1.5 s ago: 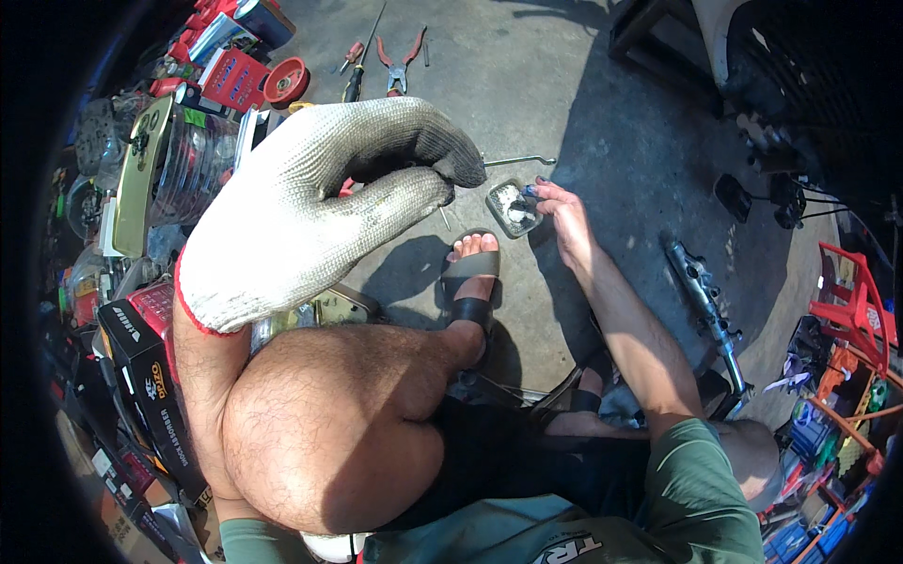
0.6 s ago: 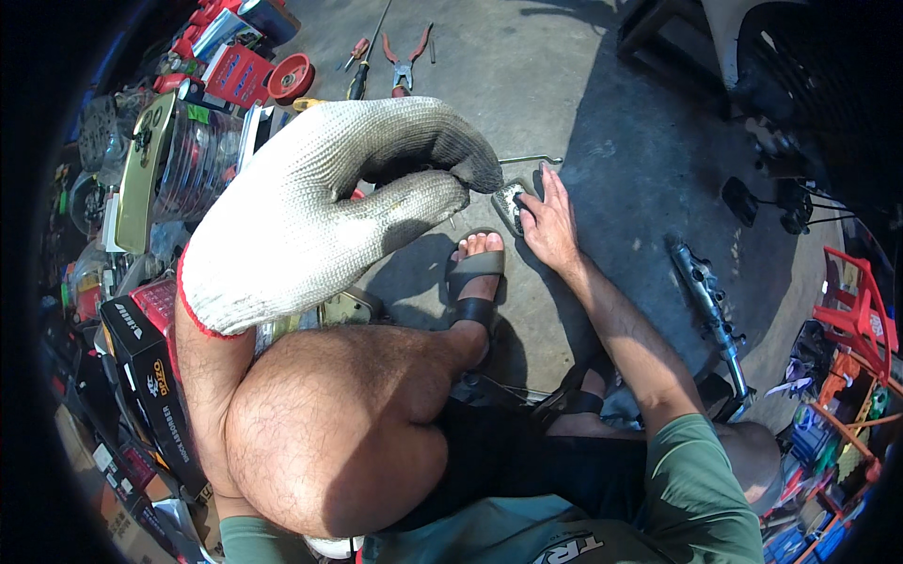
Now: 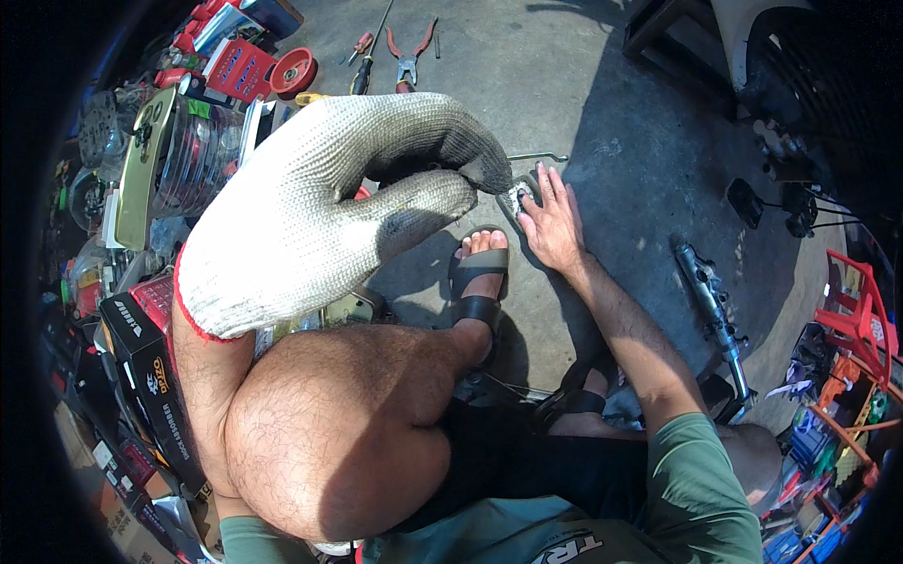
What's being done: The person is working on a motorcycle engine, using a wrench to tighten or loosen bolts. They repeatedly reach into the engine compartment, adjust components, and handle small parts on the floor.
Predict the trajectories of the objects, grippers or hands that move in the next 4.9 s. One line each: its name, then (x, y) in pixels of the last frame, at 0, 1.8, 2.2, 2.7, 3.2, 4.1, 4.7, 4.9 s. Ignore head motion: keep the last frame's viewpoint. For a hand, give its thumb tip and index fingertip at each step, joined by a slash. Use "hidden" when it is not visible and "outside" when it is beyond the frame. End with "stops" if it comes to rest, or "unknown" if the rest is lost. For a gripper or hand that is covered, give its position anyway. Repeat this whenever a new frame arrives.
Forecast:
small clump of blue-greased bearing balls: hidden (533, 191) (534, 183) (552, 176) (779, 117) hidden hidden hidden
left hand: (477, 218)/(475, 167) (483, 211)/(498, 177) (477, 195)/(503, 172) (480, 207)/(503, 185) (476, 204)/(478, 176) (482, 200)/(480, 184) stops
right hand: (523, 217)/(526, 195) (543, 205)/(531, 189) (536, 198)/(532, 187) (549, 180)/(549, 175) (781, 131)/(779, 129) unknown

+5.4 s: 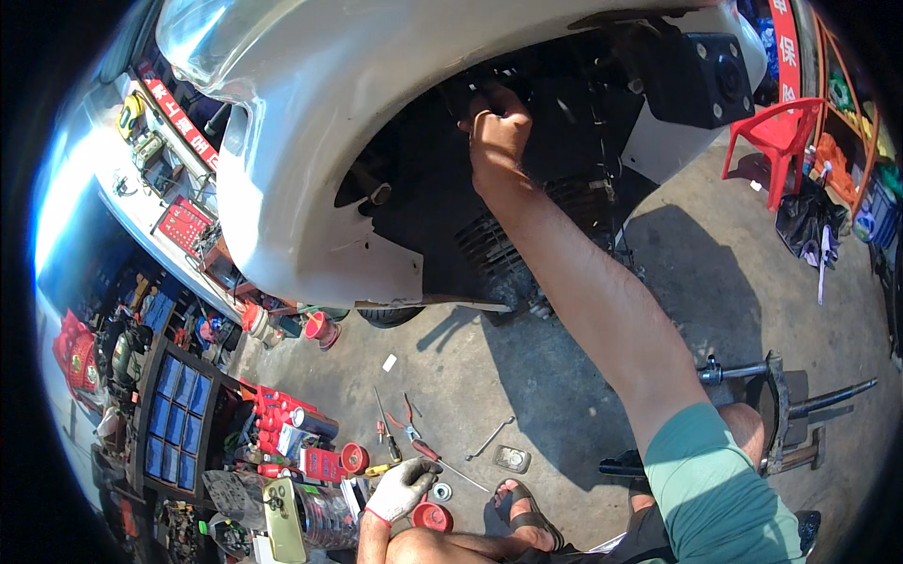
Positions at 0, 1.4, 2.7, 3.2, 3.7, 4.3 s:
small clump of blue-greased bearing balls: hidden hidden hidden (484, 288) (533, 441) hidden
right hand: (477, 101)/(479, 82) (467, 118)/(474, 91) (488, 119)/(480, 102) (501, 301)/(485, 289) (539, 444)/(530, 440) (526, 464)/(520, 449)

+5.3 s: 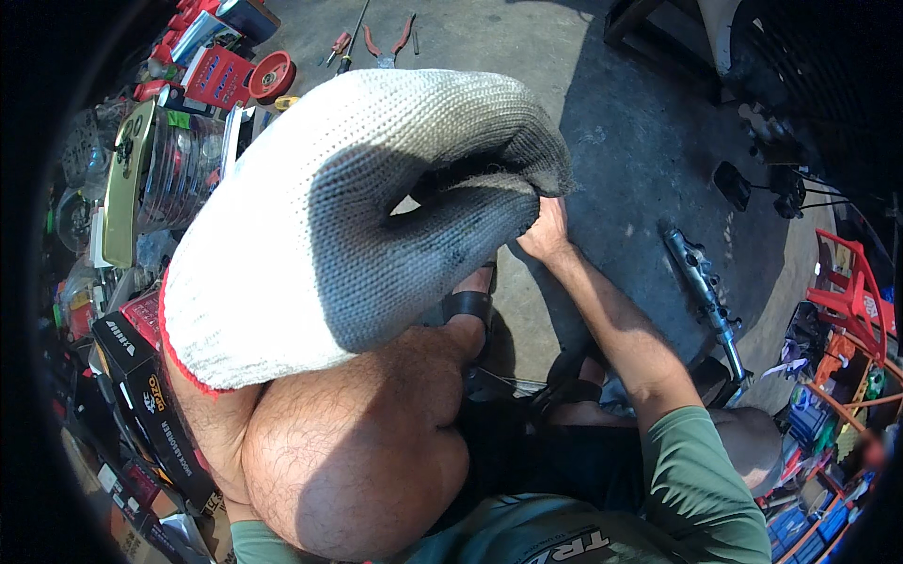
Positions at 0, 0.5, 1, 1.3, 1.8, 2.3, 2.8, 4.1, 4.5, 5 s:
small clump of blue-greased bearing balls: hidden (549, 172) (804, 145) hidden hidden hidden hidden (750, 110) hidden hidden
left hand: (474, 300)/(492, 253) (494, 265)/(512, 218) (498, 210)/(510, 186) (492, 212)/(496, 191) (475, 204)/(479, 183) (477, 202)/(483, 184) (485, 201)/(489, 183) (520, 202)/(526, 177) (531, 148)/(544, 119) (459, 184)/(463, 176)
right hand: (508, 203)/(513, 181) (549, 192)/(539, 170) (794, 183)/(800, 140) unknown

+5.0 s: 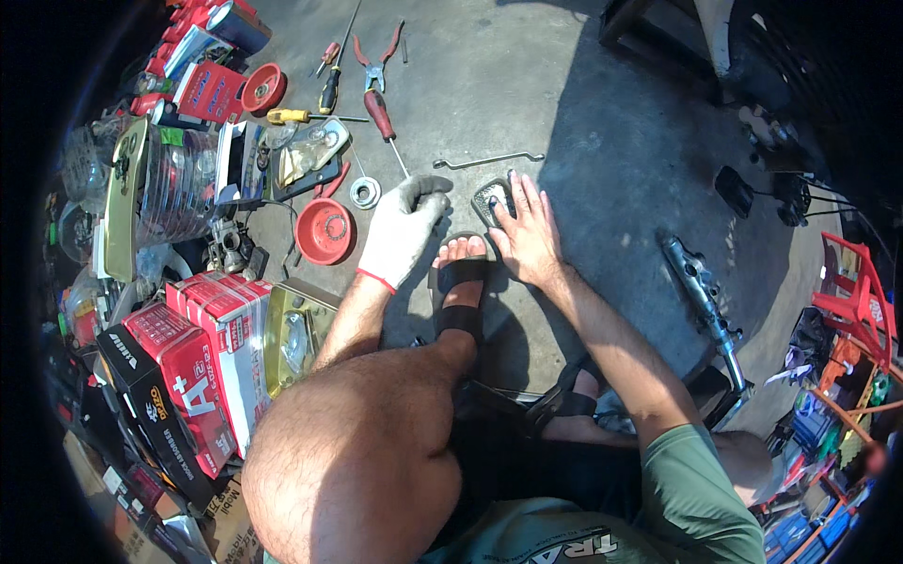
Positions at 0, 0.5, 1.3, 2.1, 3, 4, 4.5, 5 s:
small clump of blue-greased bearing balls: hidden hidden (523, 197) (522, 206) hidden (512, 198) (525, 193) (577, 184)
right hand: (494, 232)/(497, 203) (488, 230)/(490, 201) (523, 219)/(513, 199) (521, 215)/(524, 202) (501, 228)/(499, 203) (517, 211)/(510, 194) (536, 207)/(521, 189) (586, 205)/(575, 183)

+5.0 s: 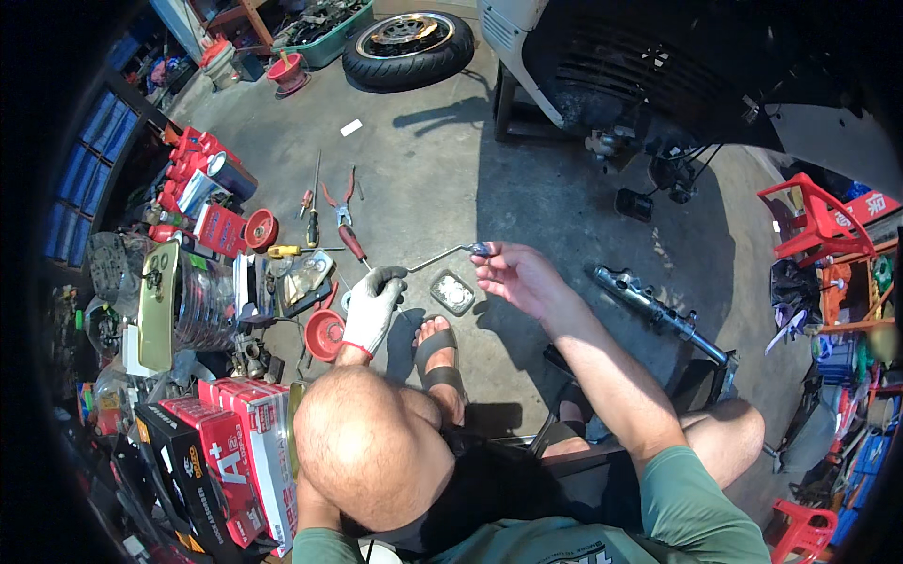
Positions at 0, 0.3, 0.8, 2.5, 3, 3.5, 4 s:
small clump of blue-greased bearing balls: (481, 250) (533, 243) (644, 204) hidden hidden hidden hidden
left hand: (398, 282)/(402, 273) (393, 298)/(398, 291) (342, 271)/(350, 261) (424, 303)/(428, 292) stops
right hand: (492, 261)/(480, 249) (540, 255)/(531, 242) (653, 209)/(649, 205) outside outside outside outside

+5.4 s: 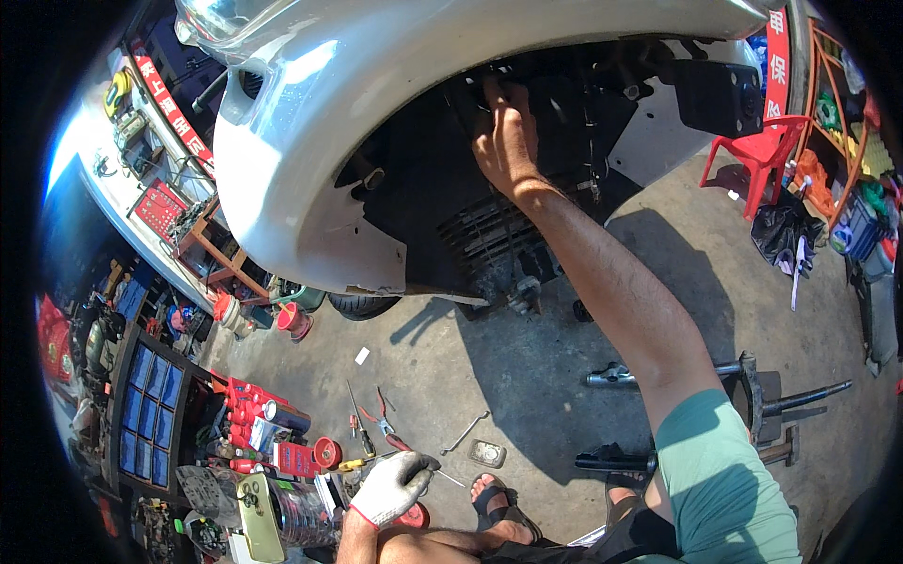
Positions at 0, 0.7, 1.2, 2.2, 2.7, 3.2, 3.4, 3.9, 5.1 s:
right hand: (487, 110)/(486, 90) (483, 113)/(480, 87) (482, 117)/(482, 75) (484, 122)/(488, 80) (464, 120)/(480, 76) (455, 124)/(468, 79) (462, 126)/(474, 82) (473, 116)/(478, 60) (479, 122)/(489, 72)

